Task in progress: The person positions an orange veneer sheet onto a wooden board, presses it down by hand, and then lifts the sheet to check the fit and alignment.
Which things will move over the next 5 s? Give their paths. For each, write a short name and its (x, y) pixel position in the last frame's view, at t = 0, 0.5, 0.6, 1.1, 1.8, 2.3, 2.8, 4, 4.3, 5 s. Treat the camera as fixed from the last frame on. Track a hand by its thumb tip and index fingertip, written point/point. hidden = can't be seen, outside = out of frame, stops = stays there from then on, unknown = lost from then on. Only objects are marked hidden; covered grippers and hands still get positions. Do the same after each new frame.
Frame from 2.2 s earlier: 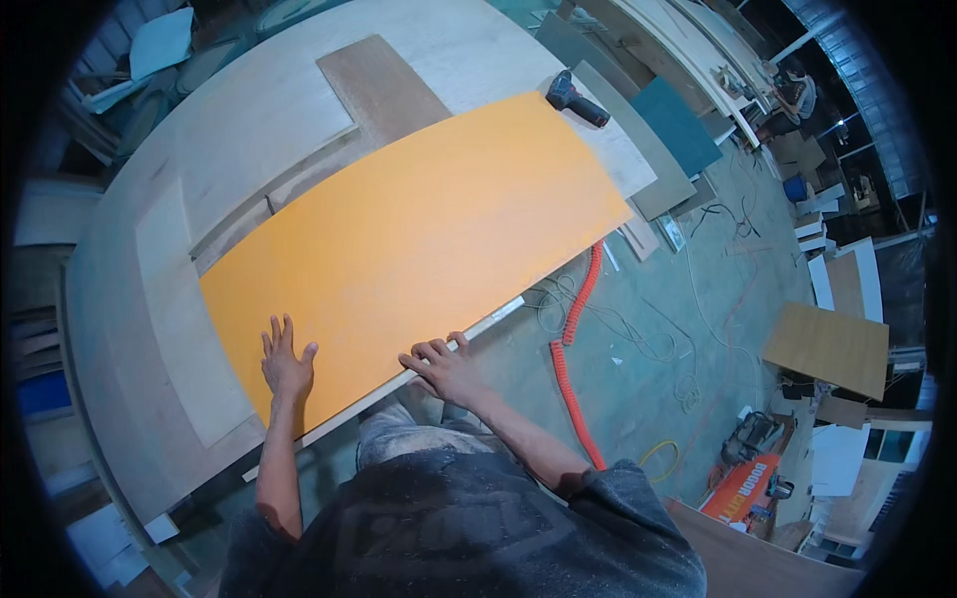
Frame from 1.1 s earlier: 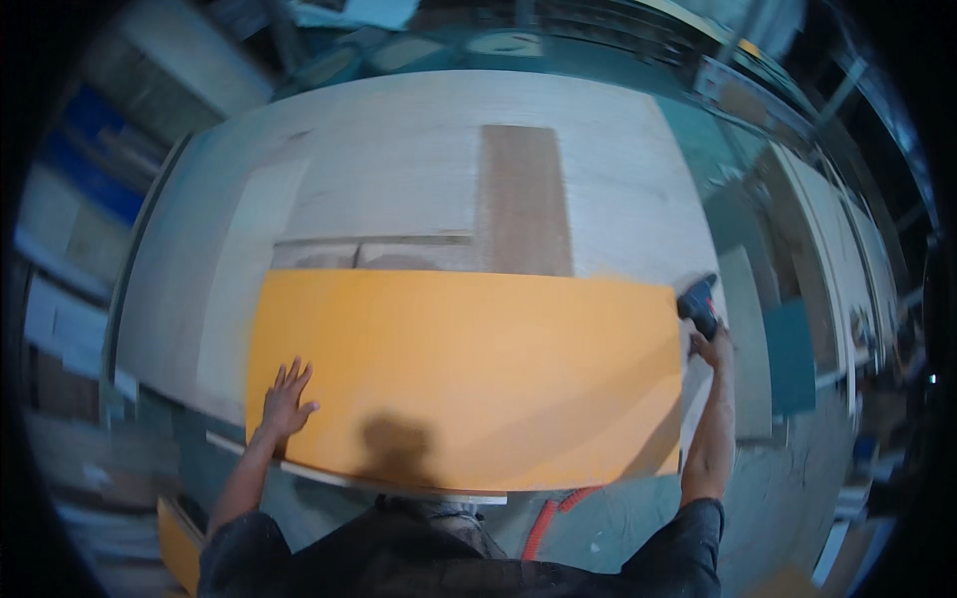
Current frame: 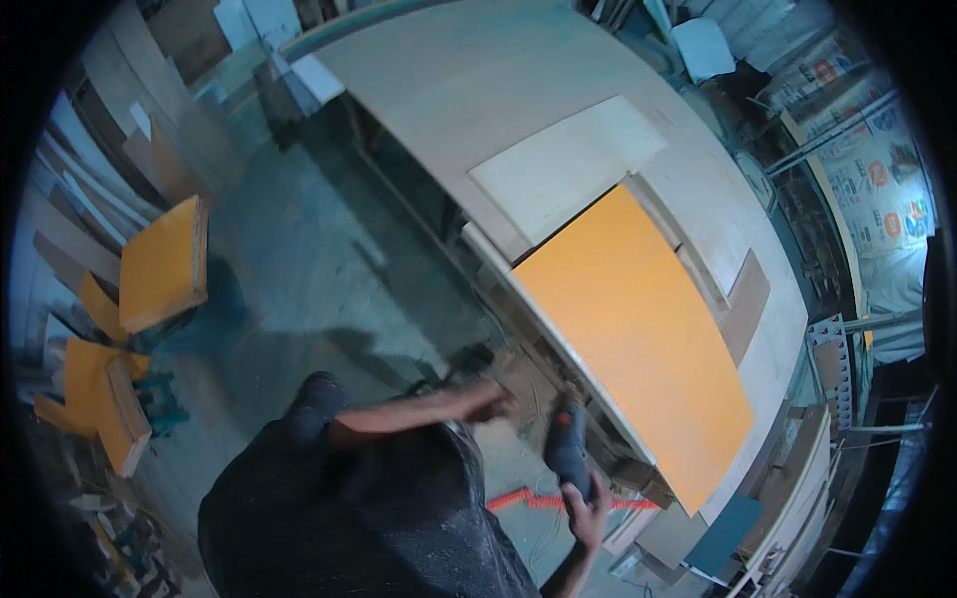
dark cordless drill: (568, 446) (406, 376) (396, 351) (458, 252) (476, 246) (474, 249) hidden hidden hidden hidden
wooden saw sled with rails: (535, 317) (535, 317) (535, 317) (535, 317) (535, 317) (535, 317) (535, 317) (581, 369) (581, 364) (594, 352)
left hand: (506, 413)/(508, 407) (296, 338)/(292, 339) (294, 353)/(292, 354) (282, 496)/(280, 506) (283, 420)/(288, 429) (251, 369)/(254, 374) (397, 237)/(394, 232) (605, 298)/(621, 268) (606, 292)/(622, 267) (624, 282)/(639, 258)
right hand: (564, 484)/(570, 475) (425, 408)/(437, 423) (414, 387)/(422, 398) (476, 268)/(479, 256) (491, 261)/(500, 253) (404, 370)/(422, 374) (462, 493)/(467, 497) (591, 392)/(615, 380) (593, 386)/(615, 378) (604, 374)/(625, 369)

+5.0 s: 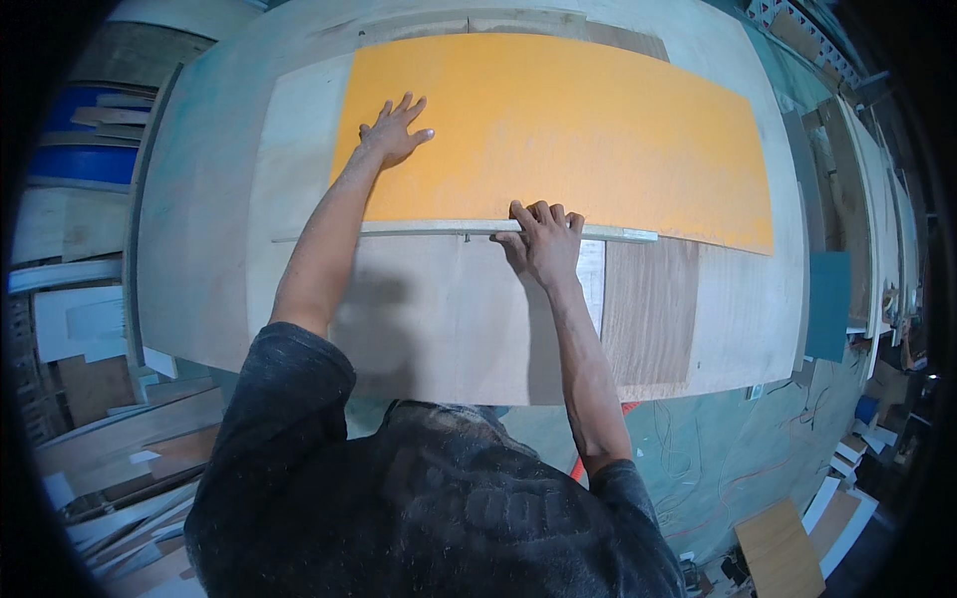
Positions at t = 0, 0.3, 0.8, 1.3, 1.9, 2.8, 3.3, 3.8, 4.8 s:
orange veneer sheet: (553, 138) (552, 129) (542, 119) (548, 131) (554, 131) (543, 143) (550, 143) (548, 146) (549, 152)
wooden saw sled with rails: (467, 227) (461, 217) (450, 212) (451, 224) stops
right hand: (499, 235)/(518, 207) (498, 226)/(518, 198) (491, 225)/(506, 201) (507, 236)/(511, 210) (502, 242)/(505, 217) (688, 231)/(674, 228) (702, 231)/(688, 229) (700, 233)/(684, 230) (707, 230)/(691, 228)

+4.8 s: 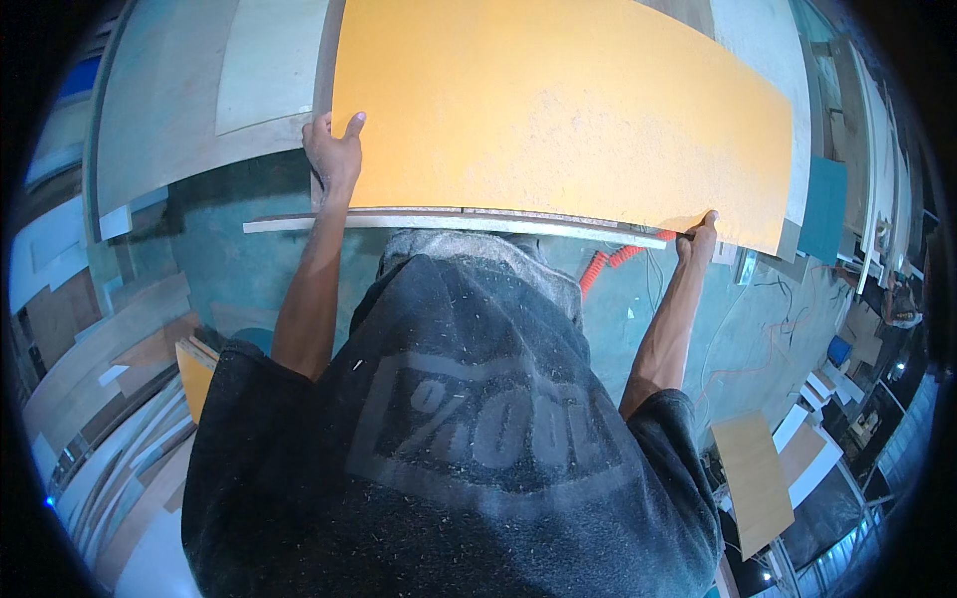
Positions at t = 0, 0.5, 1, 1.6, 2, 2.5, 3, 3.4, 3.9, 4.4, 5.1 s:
orange veneer sheet: (565, 108) (565, 105) (562, 112) (562, 112) (564, 109) (563, 113) (562, 120) (572, 109) (589, 101) (591, 50) outside
wooden saw sled with rails: (461, 223) (461, 223) (461, 223) (461, 223) (461, 223) (461, 223) (461, 223) (461, 223) (469, 223) (473, 159) (486, 35)
left hand: (363, 117)/(335, 117) (360, 122)/(329, 121) (364, 118)/(333, 116) (355, 122)/(329, 119) (344, 136)/(326, 128) (334, 132)/(319, 121) (334, 143)/(319, 131) (329, 163)/(321, 157) (445, 96)/(427, 50) (449, 40)/(433, 3) outside
right hand: (716, 212)/(701, 201) (712, 217)/(698, 204) (715, 217)/(703, 203) (714, 221)/(702, 207) (712, 220)/(701, 207) (708, 220)/(696, 207) (706, 221)/(695, 209) (702, 219)/(688, 209) (516, 240)/(533, 200) (523, 170)/(534, 136) (523, 41)/(540, 26)

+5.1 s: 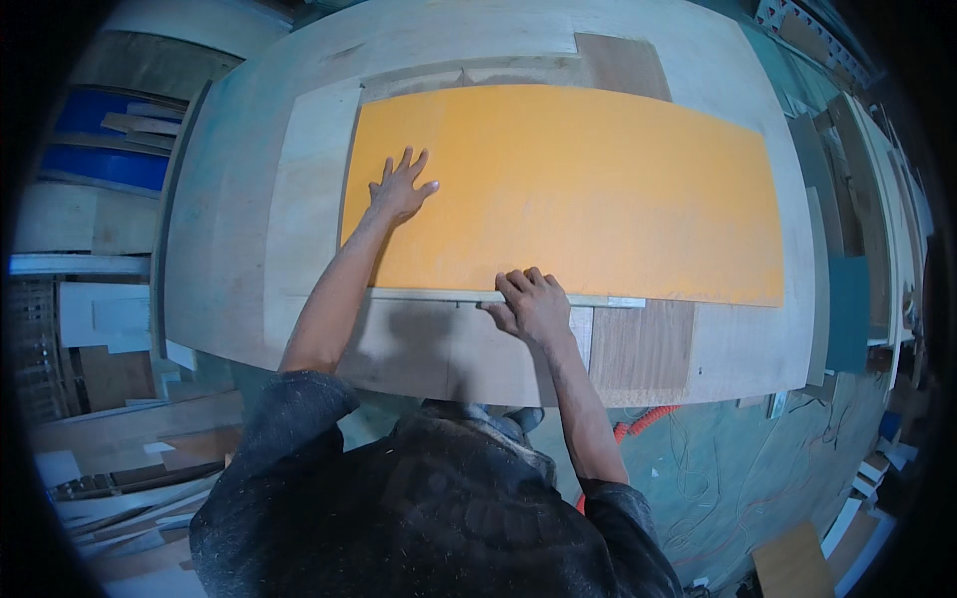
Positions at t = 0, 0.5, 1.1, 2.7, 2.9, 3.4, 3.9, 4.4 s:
orange veneer sheet: (565, 194) (549, 114) (528, 98) (543, 338) (541, 338) (549, 351) stops
wooden saw sled with rails: (461, 296) (459, 193) (455, 177) (450, 464) stops
left hand: (436, 185)/(424, 150) (448, 108)/(435, 84) (451, 100)/(437, 78) (381, 341)/(350, 334) (386, 347)/(356, 339) (393, 348)/(362, 340) (383, 349)/(356, 338) (379, 357)/(355, 346)
right hand: (488, 308)/(506, 283) (492, 198)/(511, 184) (505, 186)/(513, 167) (683, 404)/(671, 393) (688, 410)/(678, 398) (694, 410)/(685, 401) (682, 419)/(678, 407) (679, 423)/(679, 411)

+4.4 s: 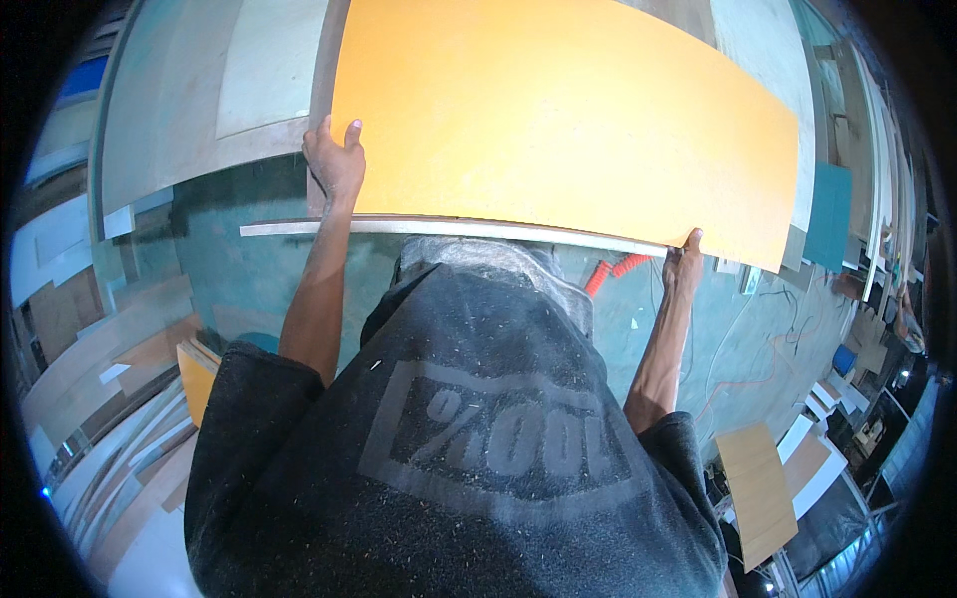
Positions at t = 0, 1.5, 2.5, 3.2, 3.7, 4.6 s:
orange veneer sheet: (568, 115) (574, 123) (593, 111) (594, 4) outside outside
wooden saw sled with rails: (459, 229) (459, 229) (474, 231) (491, 77) outside outside
left hand: (359, 125)/(328, 118) (362, 138)/(333, 127) (452, 133)/(431, 85) unknown
right hand: (699, 231)/(694, 222) (697, 234)/(683, 224) (506, 250)/(524, 208) (504, 107)/(531, 78) (509, 15)/(538, 4) outside

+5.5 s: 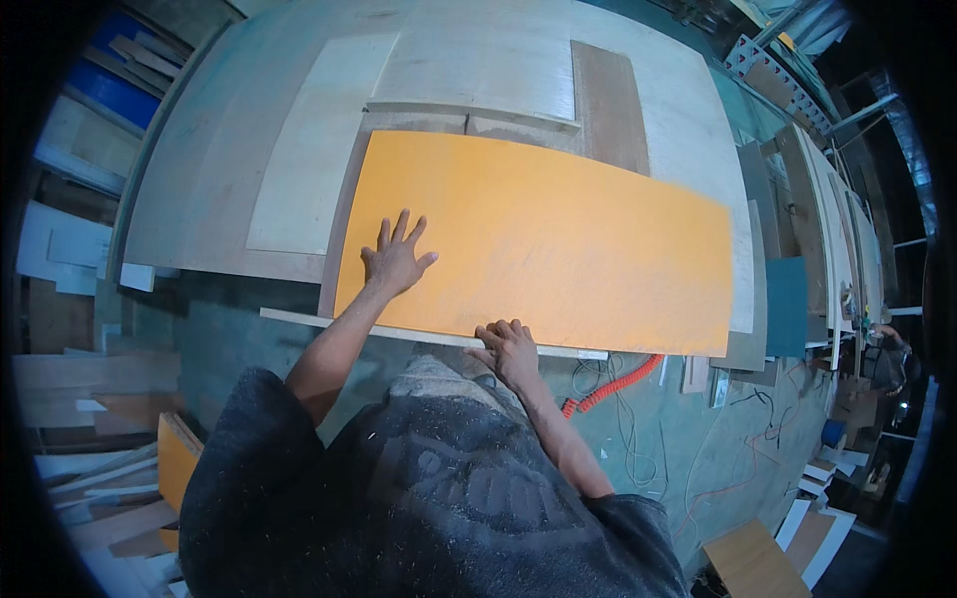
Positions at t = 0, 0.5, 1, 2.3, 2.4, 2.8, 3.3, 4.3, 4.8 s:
orange veneer sheet: (535, 242) (536, 257) (527, 264) (532, 263) (546, 267) (540, 263) (539, 210) (553, 105) (547, 69)
wooden saw sled with rails: (437, 338) (431, 357) (431, 357) (431, 357) (431, 357) (436, 362) (446, 295) (472, 148) (477, 99)
left hand: (434, 256)/(421, 218) (415, 276)/(397, 238) (368, 300)/(337, 289) (369, 310)/(353, 293) (379, 303)/(363, 283) (427, 257)/(411, 218) (433, 203)/(417, 169) (462, 90)/(445, 68) unknown
right hand: (469, 352)/(481, 331) (485, 358)/(502, 348) (617, 342)/(604, 334) (624, 353)/(614, 350) (625, 362)/(625, 365) (467, 379)/(480, 344) (474, 318)/(485, 284) (488, 165)/(506, 149) (497, 119)/(510, 111)

